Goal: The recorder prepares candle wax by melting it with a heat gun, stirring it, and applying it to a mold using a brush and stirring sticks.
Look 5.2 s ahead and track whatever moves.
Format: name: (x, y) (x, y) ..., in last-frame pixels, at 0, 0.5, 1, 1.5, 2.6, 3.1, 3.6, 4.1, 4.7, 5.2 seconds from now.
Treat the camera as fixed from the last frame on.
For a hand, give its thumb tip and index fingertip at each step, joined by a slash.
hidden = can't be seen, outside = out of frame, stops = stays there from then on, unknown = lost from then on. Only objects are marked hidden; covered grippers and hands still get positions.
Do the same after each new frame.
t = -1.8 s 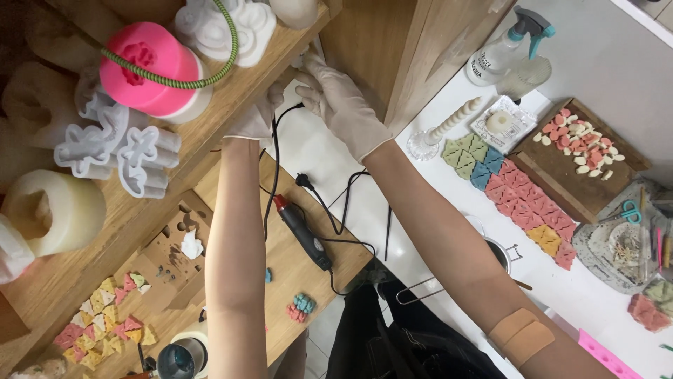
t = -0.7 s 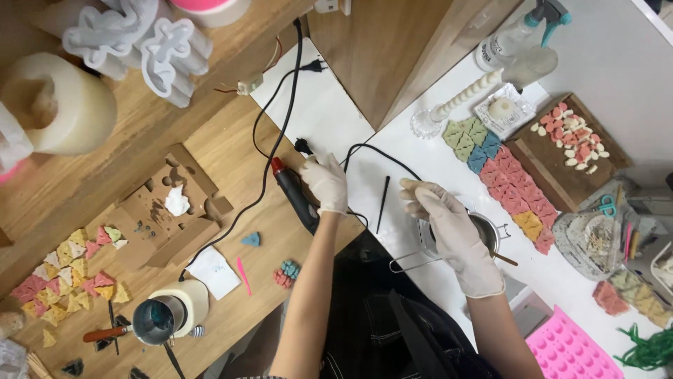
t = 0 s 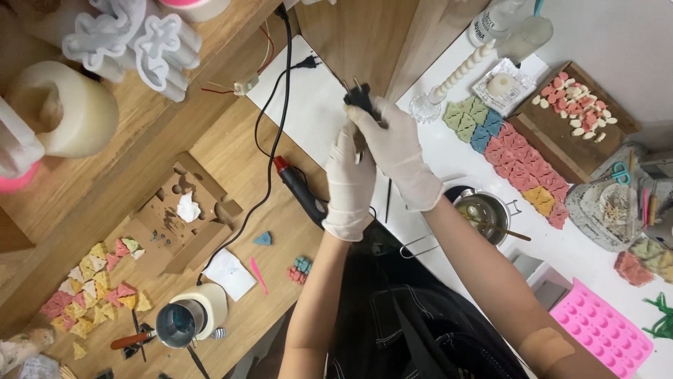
large round black power plug: (359, 99) (304, 6) (299, 7) outside outside hidden hidden hidden hidden hidden
gold stirring spoon: (513, 234) (513, 234) (513, 234) (513, 234) (539, 214) (534, 210) (540, 212) (529, 213) stops
left hand: (368, 140)/(354, 120) (270, 15)/outside (280, 12)/(273, 14) (276, 11)/(268, 1) (472, 244)/(479, 213) (473, 248)/(474, 215) (488, 250)/(482, 216) (482, 246)/(477, 216) stops
right hand: (352, 109)/(354, 113) (301, 13)/(314, 18) (295, 9)/(308, 15) (308, 29)/(324, 20) (534, 210)/(532, 205) (532, 195)/(518, 193) (536, 195)/(526, 196) (531, 198)/(525, 199) (534, 193)/(529, 197) (527, 196)/(523, 199)

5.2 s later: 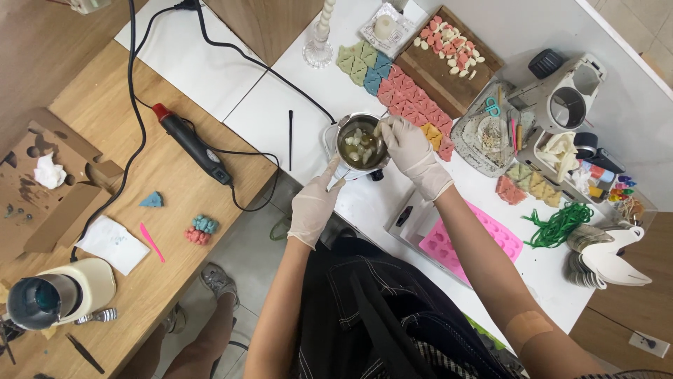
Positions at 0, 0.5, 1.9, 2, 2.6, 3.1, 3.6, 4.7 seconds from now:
right hand: (380, 129)/(380, 134) (377, 124)/(380, 135) (383, 130)/(380, 134) (383, 128)/(380, 131) (376, 127)/(376, 129) (380, 121)/(380, 129) (394, 124)/(392, 133) (385, 135)/(386, 135)

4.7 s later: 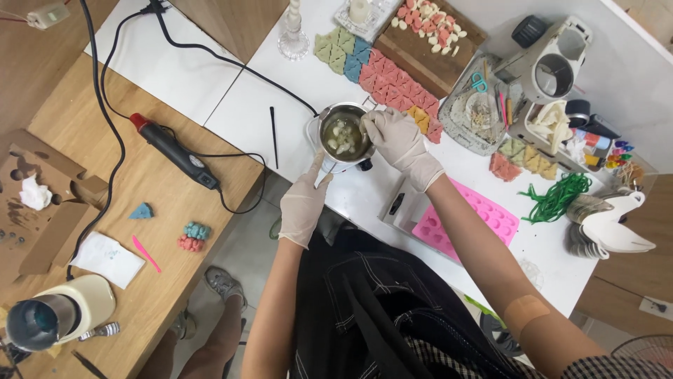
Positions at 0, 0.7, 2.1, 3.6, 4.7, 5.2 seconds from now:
right hand: (365, 126)/(367, 126) (376, 125)/(372, 132) (380, 128)/(373, 137) (375, 121)/(369, 130) (371, 123)/(368, 132) (369, 125)/(366, 133)

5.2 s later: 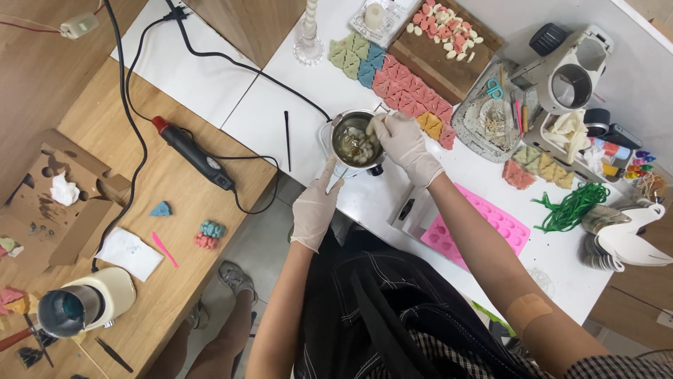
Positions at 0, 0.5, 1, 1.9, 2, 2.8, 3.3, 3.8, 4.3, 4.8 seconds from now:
gold stirring spoon: (369, 134) (373, 133) (370, 131) (383, 127) stops
thin black brush: (288, 141) (288, 141) (288, 141) (284, 150) (280, 147) (443, 239) (544, 302) (523, 259) (537, 259) (549, 265)
pink silicone mold: (476, 228) (476, 228) (476, 228) (476, 228) (476, 228) (476, 228) (499, 231) (498, 213) stops
left hand: (342, 184)/(332, 156) (343, 185)/(333, 157) (340, 186)/(331, 157) (297, 150)/(281, 151) (292, 145)/(276, 142) (458, 210)/(446, 218) (472, 229)/(459, 236) (507, 238)/(521, 206) (500, 235)/(511, 203) (502, 238)/(513, 203)
right hand: (375, 122)/(373, 130) (376, 120)/(374, 129) (377, 120)/(374, 129) (425, 140)/(437, 127) (451, 151)/(453, 141) (425, 251)/(458, 221) (541, 289)/(537, 283) (529, 249)/(529, 250) (541, 241)/(538, 246) (542, 249)/(546, 250)

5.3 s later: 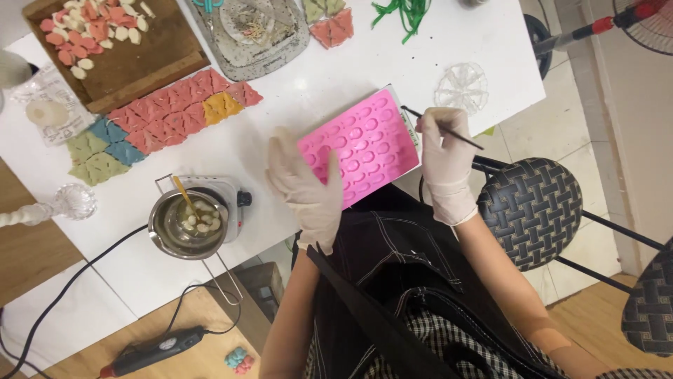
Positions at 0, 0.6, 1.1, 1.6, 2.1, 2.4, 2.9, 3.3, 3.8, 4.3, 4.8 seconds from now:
thin black brush: (442, 127) (356, 168) (346, 173) (371, 153) (379, 142) (373, 153) (365, 159) (408, 135) (394, 127) (421, 114) (401, 119)
left hand: (337, 152)/(295, 128) (302, 153)/(311, 131) (311, 153)/(310, 137) (323, 151)/(316, 139) (321, 151)/(320, 132) (321, 148)/(316, 134) (315, 148)/(307, 134) (313, 149)/(310, 133) (314, 151)/(311, 135) (366, 129)/(347, 109) (358, 120)/(355, 114)
right hand: (412, 124)/(415, 124) (343, 167)/(344, 159) (339, 173)/(335, 160) (357, 147)/(362, 143) (359, 145)/(361, 143) (354, 148)/(358, 147) (358, 147)/(366, 146) (388, 124)/(393, 129) (389, 113)/(392, 119) (393, 108)/(393, 105) (383, 111)/(380, 108)

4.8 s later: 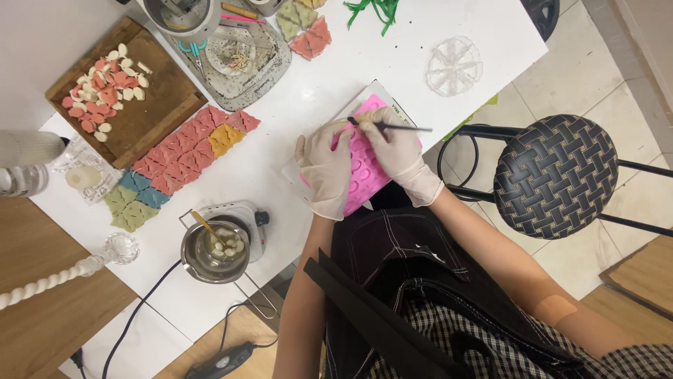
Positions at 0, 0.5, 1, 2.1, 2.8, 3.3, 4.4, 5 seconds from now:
thin black brush: (389, 125) (403, 114) (400, 115) (452, 105) (438, 108) (426, 138) (374, 181) (369, 189)
pink silicone mold: (357, 156) (360, 154) (362, 153) (375, 159) (370, 163) (382, 165) (391, 175) (390, 182)
left hand: (349, 133)/(345, 128) (350, 132)/(348, 127) (353, 133)/(350, 126) (358, 136)/(355, 130) (356, 137)/(354, 132) (358, 132)/(354, 126) (324, 191)/(327, 182) (329, 193)/(332, 181)
right hand: (370, 121)/(368, 119) (375, 114)/(372, 114) (372, 121)/(372, 119) (423, 97)/(420, 93) (403, 119)/(404, 118) (398, 139)/(402, 137) (363, 186)/(357, 189) (360, 196)/(356, 198)

